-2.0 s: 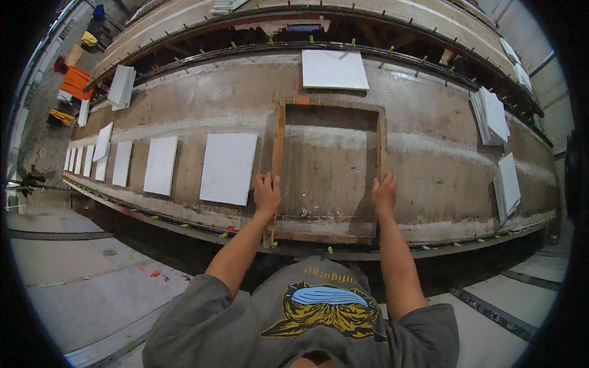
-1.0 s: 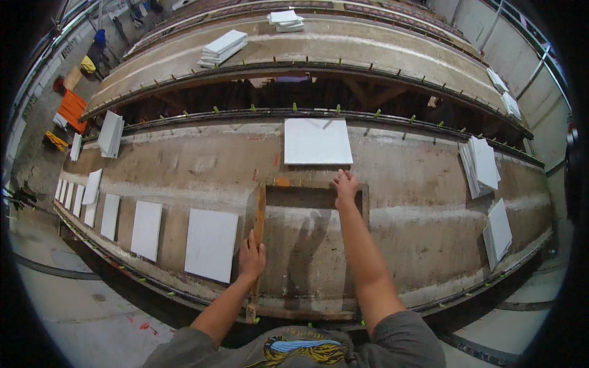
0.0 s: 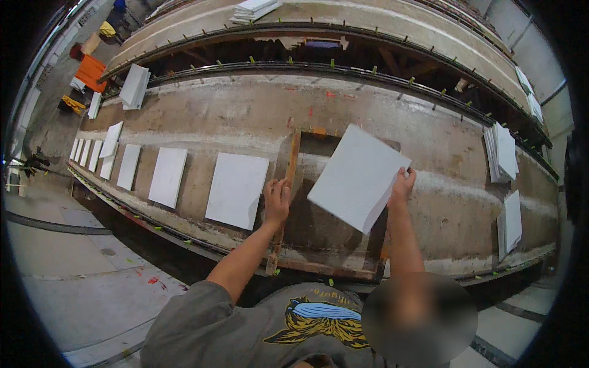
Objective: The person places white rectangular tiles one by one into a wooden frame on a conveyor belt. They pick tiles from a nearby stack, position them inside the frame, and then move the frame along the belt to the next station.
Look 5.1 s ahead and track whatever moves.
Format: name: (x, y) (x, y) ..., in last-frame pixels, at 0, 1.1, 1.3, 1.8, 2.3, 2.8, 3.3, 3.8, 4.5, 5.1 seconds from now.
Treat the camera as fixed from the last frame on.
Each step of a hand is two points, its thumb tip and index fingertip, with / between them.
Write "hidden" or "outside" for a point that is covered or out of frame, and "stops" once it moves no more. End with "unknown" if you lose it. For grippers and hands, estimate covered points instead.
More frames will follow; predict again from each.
wooden frame: (337, 204) (337, 204) (337, 204) (337, 204) (337, 204) (337, 204) (337, 204) (337, 204) (334, 195) (403, 182)
white rectangular tile: (359, 178) (332, 208) stops
left hand: (288, 190)/(285, 180) (304, 214)/(296, 206) (304, 214)/(296, 206) (303, 215)/(296, 205) (327, 205)/(321, 183) (327, 207)/(320, 185) (326, 209)/(320, 187) (299, 204)/(285, 184) (280, 205)/(267, 194) (352, 201)/(339, 189)
right hand: (402, 168)/(402, 166) (366, 183)/(373, 178) (366, 183)/(372, 178) (362, 185)/(371, 180) (344, 189)/(357, 174) (339, 202)/(355, 186) (332, 207)/(349, 188) (375, 220)/(392, 207) (382, 227)/(399, 215) (437, 214)/(451, 203)

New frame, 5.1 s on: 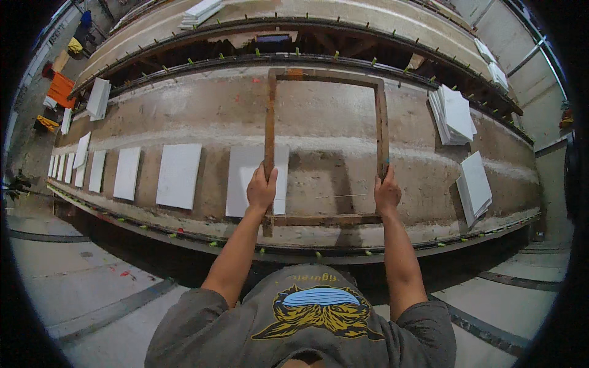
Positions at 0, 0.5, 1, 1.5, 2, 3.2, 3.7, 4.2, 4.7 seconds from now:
wooden frame: (327, 147) (353, 177) (357, 180) (358, 183) (359, 181) (357, 173) stops
small stack of white tiles: (474, 189) (474, 189) (474, 189) (474, 189) (474, 189) (467, 186) (474, 177) (465, 118) (456, 106)
white rectangular tile: hidden hidden hidden hidden hidden (463, 179) (469, 173) (461, 111) (451, 97)
left hand: (275, 170)/(264, 161) (308, 191)/(294, 184) (313, 197)/(298, 190) (314, 201)/(300, 192) (308, 200)/(294, 192) (459, 186)/(439, 186) (465, 180)/(452, 176) (455, 121)/(438, 108) (444, 114)/(431, 108)
right hand: (377, 178)/(391, 165) (393, 200)/(406, 188) (396, 206)/(408, 194) (398, 206)/(409, 194) (392, 208)/(404, 195) (472, 203)/(466, 211) (472, 201)/(466, 210) (465, 137)/(464, 150) (454, 129)/(455, 149)

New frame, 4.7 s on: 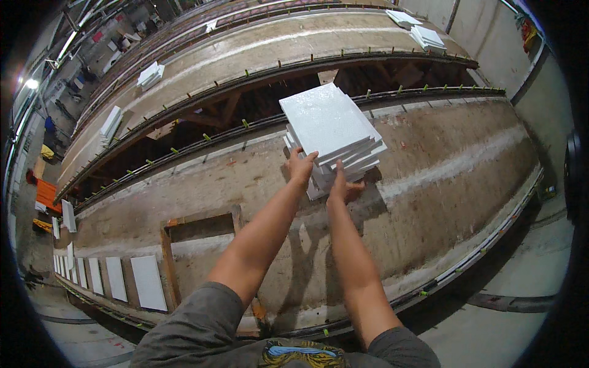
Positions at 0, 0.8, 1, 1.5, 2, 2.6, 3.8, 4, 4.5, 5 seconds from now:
small stack of white tiles: (331, 131) (333, 132) (339, 130) (335, 97) (323, 99) stops
large stack of white tiles: (329, 167) (335, 171) (339, 173) (337, 142) (327, 136) stops
white rectangular tile: (325, 121) (330, 125) (337, 126) (334, 90) (325, 93) (318, 85) (255, 104) (251, 112) (215, 183) (209, 250)
left hand: (317, 151)/(301, 150) (305, 150)/(305, 163) (309, 149)/(306, 163) (300, 113)/(301, 123) (300, 120)/(296, 129) (295, 107)/(304, 114) (234, 156)/(245, 162) (235, 160)/(246, 164) (201, 212)/(206, 210) (190, 269)/(190, 263)
right hand: (342, 163)/(362, 184) (388, 140)/(380, 145) (393, 145)/(383, 147) (388, 129)/(380, 130) (371, 123)/(380, 120) (356, 97)/(365, 99) (272, 123)/(276, 121) (267, 137)/(269, 143) (262, 186)/(269, 174) (237, 252)/(243, 245)

